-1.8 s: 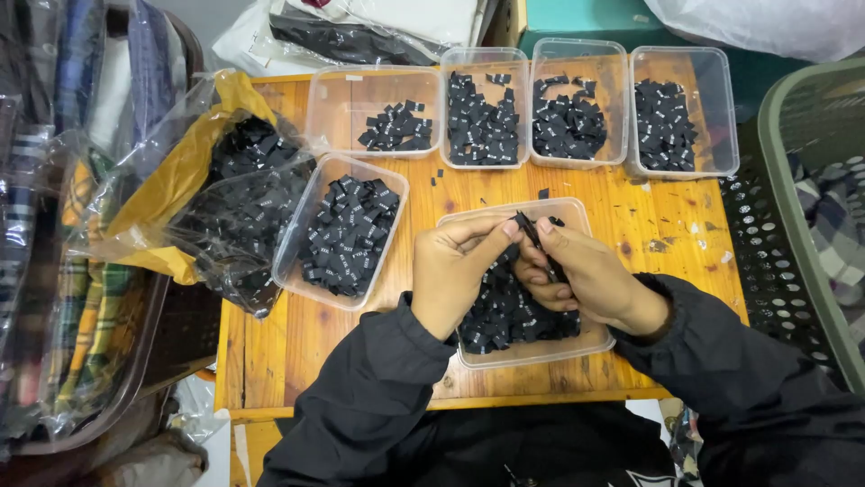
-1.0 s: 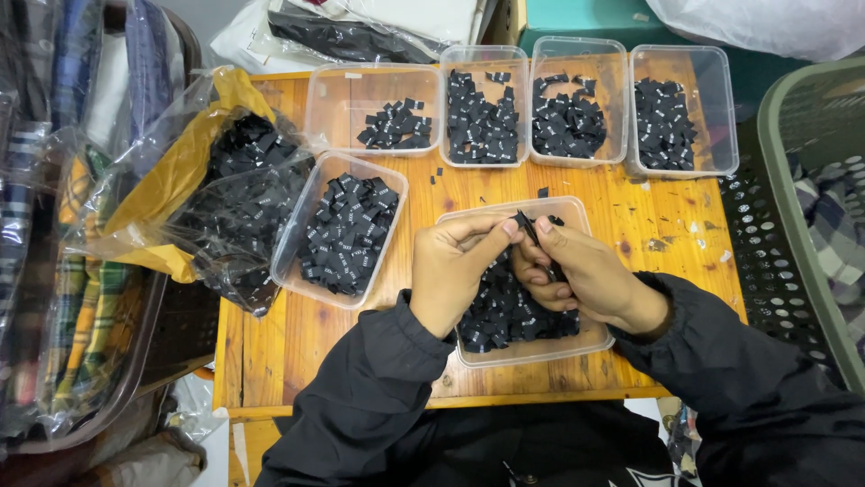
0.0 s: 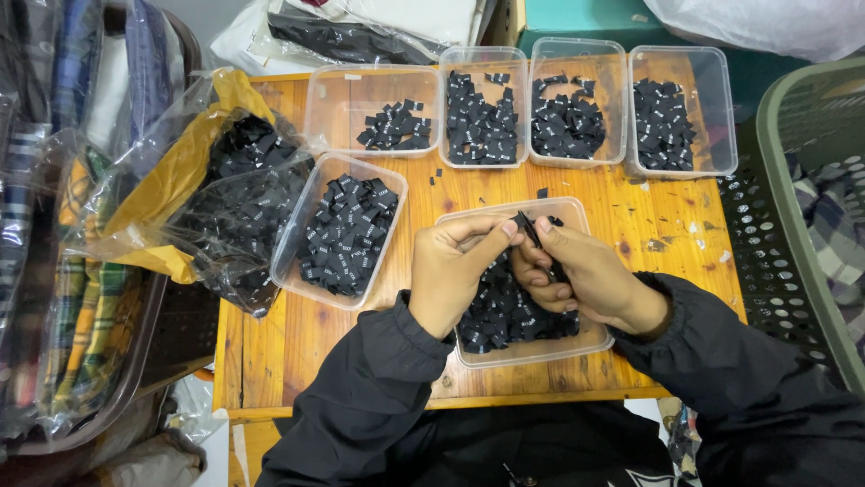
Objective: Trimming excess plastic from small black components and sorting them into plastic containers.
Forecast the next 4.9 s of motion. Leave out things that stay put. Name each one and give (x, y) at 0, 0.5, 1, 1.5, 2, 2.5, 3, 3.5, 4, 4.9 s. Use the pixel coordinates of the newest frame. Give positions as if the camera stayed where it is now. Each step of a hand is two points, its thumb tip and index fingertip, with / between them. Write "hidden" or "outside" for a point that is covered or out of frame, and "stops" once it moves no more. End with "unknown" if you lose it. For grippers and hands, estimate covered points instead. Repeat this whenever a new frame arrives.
black thread snips: (541, 243) (541, 244) (563, 234) (570, 221) (553, 229) (565, 225) (554, 240) (539, 252) stops
left hand: (516, 223)/(517, 219) (516, 226)/(516, 219) (506, 222)/(514, 217) (526, 232)/(520, 221) (519, 226)/(512, 220) (526, 244)/(523, 236) (512, 229)/(516, 227) (511, 231)/(509, 228) stops
right hand: (542, 212)/(542, 263) (540, 213)/(542, 263) (579, 194)/(540, 239) (535, 223)/(533, 226) (525, 250)/(524, 244) (530, 234)/(530, 232) (561, 206)/(527, 240) (532, 219)/(530, 269) (530, 219)/(534, 272) (531, 219)/(536, 271)

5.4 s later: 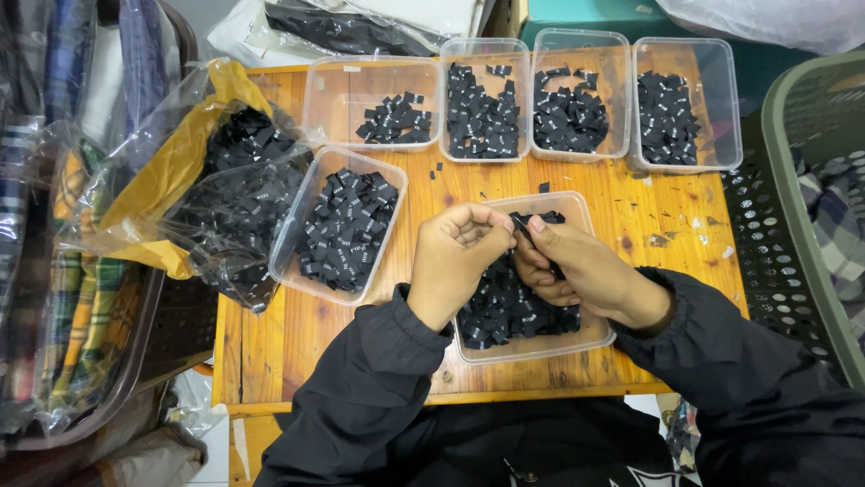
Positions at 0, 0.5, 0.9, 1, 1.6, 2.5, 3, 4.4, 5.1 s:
black thread snips: (539, 246) (539, 246) (539, 246) (547, 240) (568, 223) (434, 133) hidden (609, 293) (595, 300)
left hand: (511, 226)/(509, 222) (511, 226)/(509, 222) (510, 226)/(511, 221) (511, 224)/(512, 220) (516, 230)/(519, 219) (36, 425)/(107, 409) (202, 422)/(212, 432) (335, 399)/(314, 377) (286, 433)/(265, 419)
right hand: (530, 213)/(539, 266) (531, 214)/(539, 266) (535, 211)/(538, 263) (552, 203)/(538, 251) (532, 230)/(530, 229) (414, 143)/(422, 139) (602, 226)/(600, 220) (571, 287)/(574, 280) (559, 288)/(559, 281)

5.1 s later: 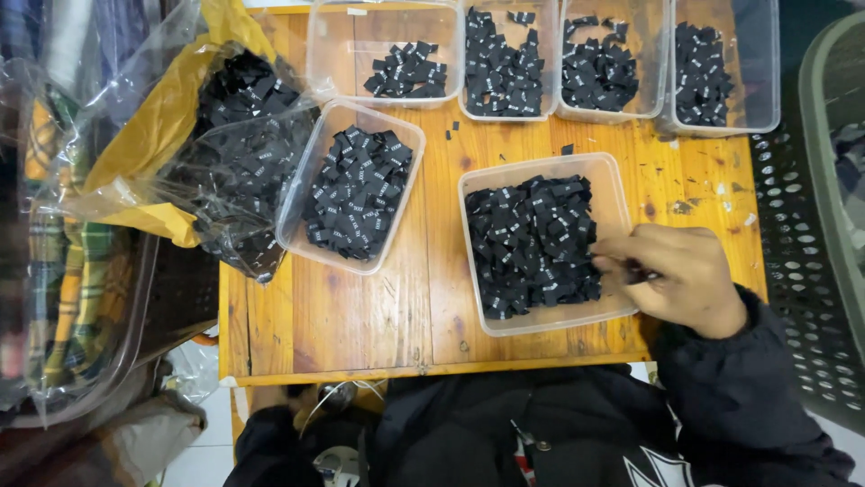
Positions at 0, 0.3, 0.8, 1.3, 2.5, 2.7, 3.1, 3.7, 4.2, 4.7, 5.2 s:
black thread snips: (638, 273) (623, 268) (599, 259) (630, 213) (636, 192) (635, 197) (645, 184) (643, 188) (600, 223) (597, 215) (597, 212)
small black size label: hidden hidden hidden (577, 201) (575, 206) (581, 210) (592, 200) (584, 192) (580, 183) stops
left hand: (294, 403)/(271, 389) (233, 403)/(240, 431) (238, 329)/(247, 338) (581, 218)/(567, 180) (560, 208)/(575, 197) (591, 221)/(588, 201) (579, 204)/(589, 190) (581, 192)/(585, 182) (580, 188)/(583, 176) (584, 189)/(590, 178) (583, 190)/(593, 179)
right hand: (598, 260)/(599, 253) (604, 255)/(555, 265) (606, 265)/(581, 259) (593, 222)/(587, 220) (590, 208)/(590, 204) (588, 216)/(589, 213) (631, 197)/(597, 188) (637, 170)/(601, 188) (600, 188)/(575, 231) (601, 181)/(587, 231) (604, 178)/(590, 230)

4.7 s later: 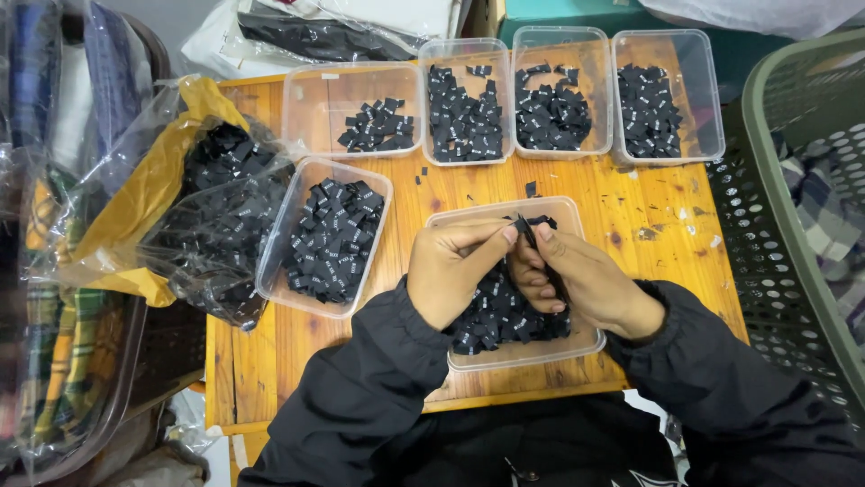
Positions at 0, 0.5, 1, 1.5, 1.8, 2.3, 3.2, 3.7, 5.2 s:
black thread snips: (539, 252) (539, 249) (539, 249) (539, 249) (539, 250) (540, 250) (540, 251) (543, 250) (568, 232)
right hand: (539, 221)/(532, 267) (541, 218)/(535, 266) (540, 218)/(535, 266) (540, 222)/(531, 268) (540, 220)/(533, 269) (539, 221)/(533, 269) (540, 217)/(533, 265) (544, 215)/(537, 263) (529, 234)/(523, 229)

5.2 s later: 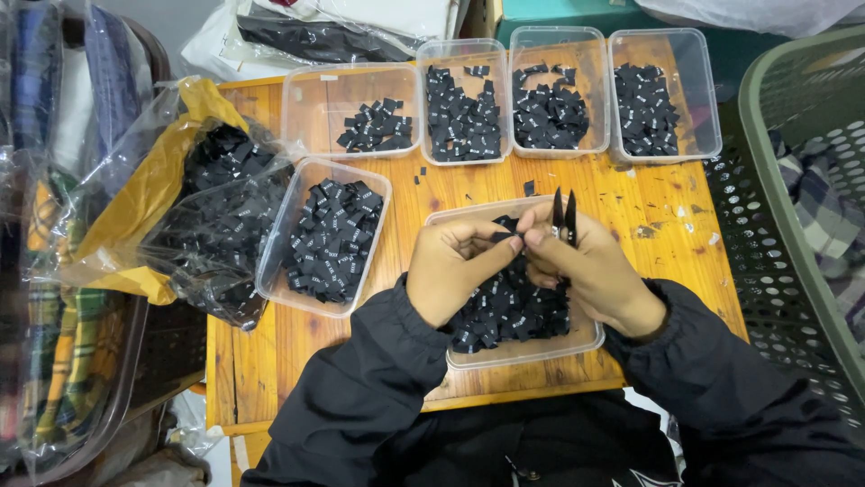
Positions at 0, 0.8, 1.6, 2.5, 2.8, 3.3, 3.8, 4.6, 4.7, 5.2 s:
black thread snips: (565, 229) (562, 235) (557, 241) (536, 251) stops
right hand: (526, 231)/(521, 226) (532, 235)/(524, 240) (567, 201)/(524, 233) (536, 223)/(532, 270) (536, 223)/(536, 271) (540, 220)/(537, 270) stops

